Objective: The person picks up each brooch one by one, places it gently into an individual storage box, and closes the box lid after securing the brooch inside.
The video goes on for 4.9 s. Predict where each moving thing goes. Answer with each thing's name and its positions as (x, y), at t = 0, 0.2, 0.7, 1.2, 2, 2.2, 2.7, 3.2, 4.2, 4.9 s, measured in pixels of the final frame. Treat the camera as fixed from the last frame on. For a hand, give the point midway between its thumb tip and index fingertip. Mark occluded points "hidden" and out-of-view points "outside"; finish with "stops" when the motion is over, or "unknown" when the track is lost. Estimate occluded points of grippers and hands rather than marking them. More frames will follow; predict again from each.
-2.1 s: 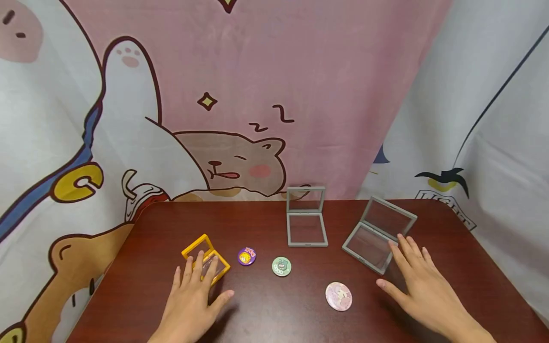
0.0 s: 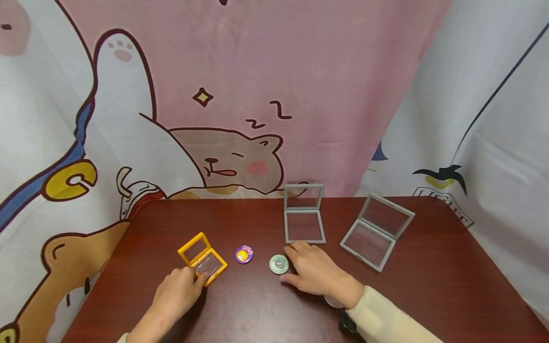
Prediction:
small orange hinged box: (202, 258) (202, 258) (202, 259) (205, 265) (205, 266) (207, 267) (214, 276) (226, 285) (232, 286) (233, 286)
round mint green brooch: (279, 264) (279, 264) (277, 266) (277, 267) (265, 263) (262, 265) (256, 270) (251, 278) (238, 290) (235, 292)
left hand: (206, 285) (207, 284) (206, 284) (206, 290) (205, 292) (207, 294) (211, 303) (221, 313) (225, 309) (226, 308)
right hand: (290, 263) (285, 266) (283, 273) (282, 271) (269, 267) (266, 268) (259, 274) (254, 282) (242, 295) (241, 299)

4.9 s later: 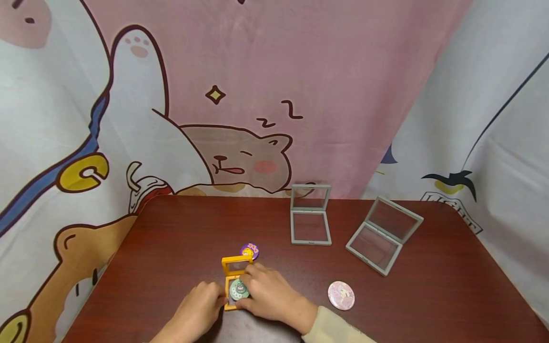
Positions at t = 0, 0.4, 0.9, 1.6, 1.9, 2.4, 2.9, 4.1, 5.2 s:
right hand: (246, 297) (245, 297) (246, 295) (255, 263) (254, 271) (254, 282) (255, 296) (256, 306) (267, 285)

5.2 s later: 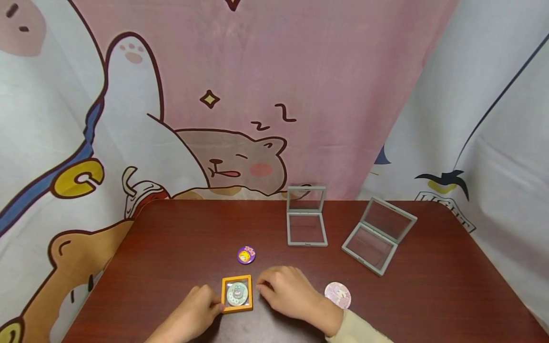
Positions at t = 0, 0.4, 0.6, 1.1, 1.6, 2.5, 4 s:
left hand: (227, 314) (226, 315) (226, 313) (231, 281) (241, 248) (254, 254) (252, 257)
right hand: (263, 288) (281, 264) (292, 253) (316, 236) (328, 222) (332, 238) (331, 247)

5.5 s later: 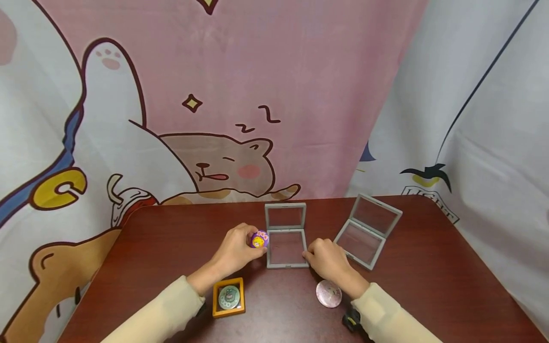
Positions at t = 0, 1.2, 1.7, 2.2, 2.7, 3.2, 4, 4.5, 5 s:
round purple and yellow brooch: (260, 240) (273, 253) (278, 257) stops
grey hinged display box: (287, 235) (279, 247) (279, 247) (279, 248) (279, 248) (279, 248) (279, 248) (279, 249) (279, 255)
left hand: (268, 244) (281, 256) (285, 260) (285, 263) (286, 262) (280, 255) (262, 218) (265, 220) (266, 231)
right hand: (315, 260) (309, 272) unknown

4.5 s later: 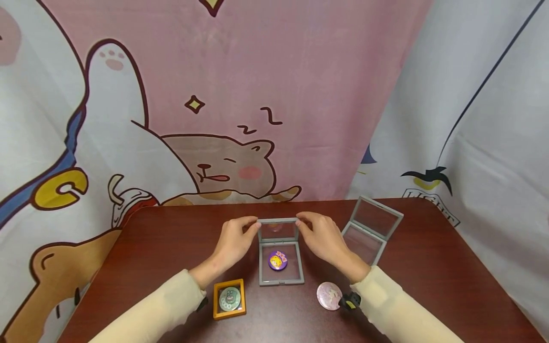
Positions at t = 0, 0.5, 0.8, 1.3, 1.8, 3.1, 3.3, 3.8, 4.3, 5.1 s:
grey hinged display box: (280, 251) (280, 257) stops
left hand: (266, 221) (267, 232) (269, 244) (272, 260) (268, 277) (267, 284) (268, 283) (269, 281) (268, 283) (273, 268)
right hand: (302, 220) (305, 231) (305, 245) (306, 260) (305, 267) (305, 278) (310, 278) (329, 287) (332, 300) (338, 306)

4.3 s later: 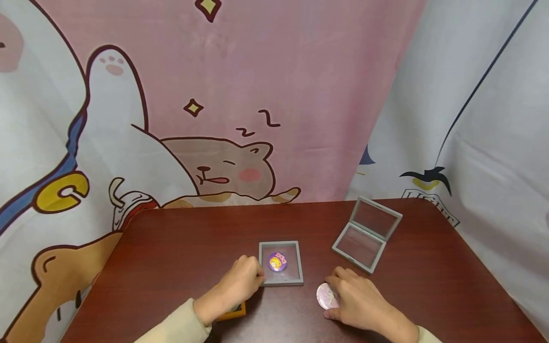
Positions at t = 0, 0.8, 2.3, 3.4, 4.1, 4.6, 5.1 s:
grey hinged display box: (367, 234) (367, 234) (367, 235) (364, 239) (361, 249) (359, 256) (358, 260)
round pale pink brooch: (328, 296) (330, 298) (363, 272) (374, 260) (374, 254) (370, 256) (362, 263)
left hand: (267, 284) (273, 270) (342, 243) (341, 247) (337, 264) (337, 275) (337, 282)
right hand: (332, 301) (337, 306) (365, 274) (376, 261) (378, 255) (373, 257) (364, 263)

